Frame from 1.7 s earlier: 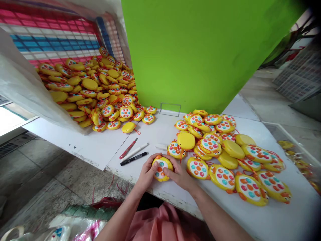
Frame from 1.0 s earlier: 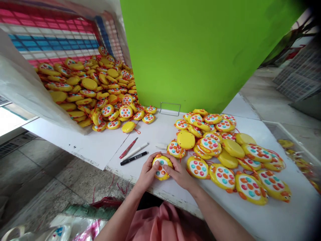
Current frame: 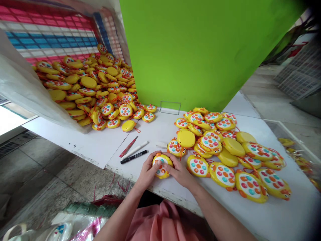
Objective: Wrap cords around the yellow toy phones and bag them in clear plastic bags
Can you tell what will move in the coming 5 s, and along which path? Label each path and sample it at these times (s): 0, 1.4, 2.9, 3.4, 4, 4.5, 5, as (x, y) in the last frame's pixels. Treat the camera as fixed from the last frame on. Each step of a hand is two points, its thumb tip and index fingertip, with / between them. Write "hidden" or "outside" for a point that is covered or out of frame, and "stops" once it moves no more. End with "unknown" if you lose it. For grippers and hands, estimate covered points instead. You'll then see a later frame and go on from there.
yellow toy phone: (162, 166) (162, 166) (163, 166) (163, 167) (163, 166) (162, 165) (162, 125)
left hand: (160, 161)/(161, 153) (158, 159)/(160, 153) (159, 161)/(160, 151) (156, 158)/(160, 152) (159, 162)/(160, 151) (168, 170)/(158, 148) (152, 146)/(152, 140)
right hand: (165, 165)/(162, 152) (164, 165)/(162, 154) (165, 165)/(162, 152) (164, 165)/(162, 154) (165, 163)/(162, 153) (167, 160)/(163, 152) (170, 158)/(165, 153)

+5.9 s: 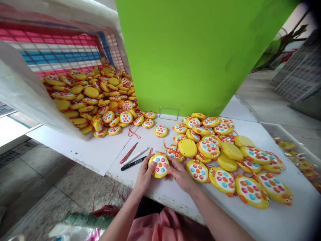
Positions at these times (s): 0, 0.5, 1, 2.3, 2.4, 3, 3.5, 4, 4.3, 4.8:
yellow toy phone: (159, 165) (161, 169) (160, 169) (162, 171) (162, 171) (163, 171) (214, 151) stops
black marker: (133, 163) (133, 163) (133, 163) (133, 163) (133, 163) (133, 163) (132, 164) (121, 145) (112, 146) hidden
white pen: (135, 157) (135, 157) (135, 157) (135, 157) (135, 157) (135, 157) (135, 157) (124, 141) hidden hidden
left hand: (155, 162)/(155, 156) (162, 174)/(154, 156) (159, 170)/(154, 157) (167, 178)/(157, 158) (168, 179)/(157, 158) (158, 175)/(154, 157) (156, 168)/(156, 157) (123, 147)/(122, 141) (114, 146)/(113, 141) (146, 121)/(145, 116)
right hand: (166, 166)/(163, 158) (165, 171)/(164, 160) (166, 170)/(163, 161) (166, 169)/(162, 160) (166, 169)/(162, 160) (165, 168)/(163, 160) (175, 160)/(170, 155) (171, 162)/(166, 159) stops

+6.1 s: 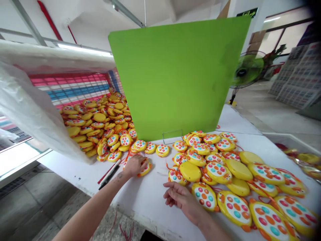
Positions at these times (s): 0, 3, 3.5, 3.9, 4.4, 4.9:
yellow toy phone: (144, 167) (124, 169) stops
left hand: (148, 162)/(147, 162) (147, 131)/(146, 129) (142, 131)/(144, 129) (140, 133)/(142, 134) unknown

